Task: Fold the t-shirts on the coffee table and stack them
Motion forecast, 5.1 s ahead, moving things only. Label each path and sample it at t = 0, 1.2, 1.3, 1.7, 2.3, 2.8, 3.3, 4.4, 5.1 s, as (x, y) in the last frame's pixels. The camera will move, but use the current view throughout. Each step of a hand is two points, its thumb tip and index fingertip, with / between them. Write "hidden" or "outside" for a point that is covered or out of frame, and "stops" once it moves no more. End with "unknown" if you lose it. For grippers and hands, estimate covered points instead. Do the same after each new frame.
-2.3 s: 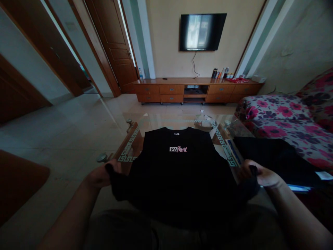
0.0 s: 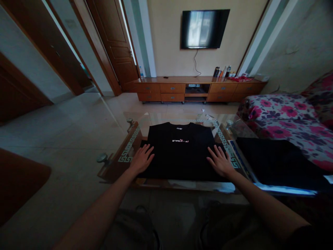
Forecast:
left hand: (153, 155)/(153, 148) (185, 171)/(187, 157) (185, 170)/(185, 155) (158, 160)/(153, 148) (161, 164)/(157, 151) (156, 152)/(151, 144) (154, 140)/(146, 137) (155, 126)/(157, 120) (148, 127)/(149, 125)
right hand: (208, 158)/(209, 148) (176, 165)/(178, 152) (180, 166)/(181, 152) (209, 164)/(210, 152) (211, 160)/(214, 150) (212, 152)/(217, 144) (212, 141)/(218, 136) (204, 129)/(206, 123) (216, 128)/(214, 127)

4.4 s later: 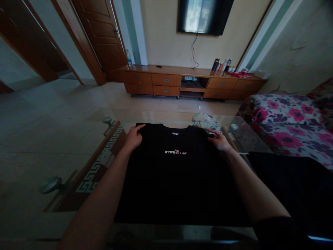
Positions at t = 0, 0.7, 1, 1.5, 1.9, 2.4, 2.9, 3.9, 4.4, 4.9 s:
black t-shirt with chest print: (178, 174) (178, 181) (181, 205) (179, 205) (177, 205) (178, 199) (179, 206) (179, 194) (180, 196) (180, 200)
left hand: (140, 134)/(143, 124) (123, 142)/(126, 137) (101, 189)/(105, 185) (97, 212)/(106, 208) (135, 201)/(141, 192) (150, 210)/(149, 178) (176, 183)/(173, 166) (146, 171)/(139, 156) (139, 172)/(134, 155) (163, 190)/(164, 170)
right hand: (207, 139)/(209, 130) (231, 145)/(227, 142) (252, 191)/(246, 187) (249, 203)/(244, 203) (222, 202)/(214, 190) (211, 213)/(206, 185) (181, 181)/(181, 163) (211, 171)/(215, 158) (218, 171)/(225, 158) (198, 187)/(200, 169)

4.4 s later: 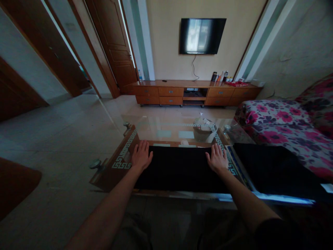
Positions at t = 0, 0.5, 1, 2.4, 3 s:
left hand: (153, 152)/(150, 142) (169, 162)/(169, 151) (181, 172)/(184, 160) (152, 156)/(150, 146) (144, 156)/(134, 155)
right hand: (207, 153)/(213, 145) (192, 161)/(194, 151) (184, 167)/(185, 155) (208, 156)/(212, 148) (208, 156)/(214, 149)

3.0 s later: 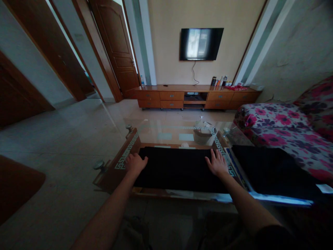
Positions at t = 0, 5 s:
black t-shirt with chest print: (178, 169) (189, 173)
right hand: (207, 157)/(213, 150) (207, 168)/(210, 166)

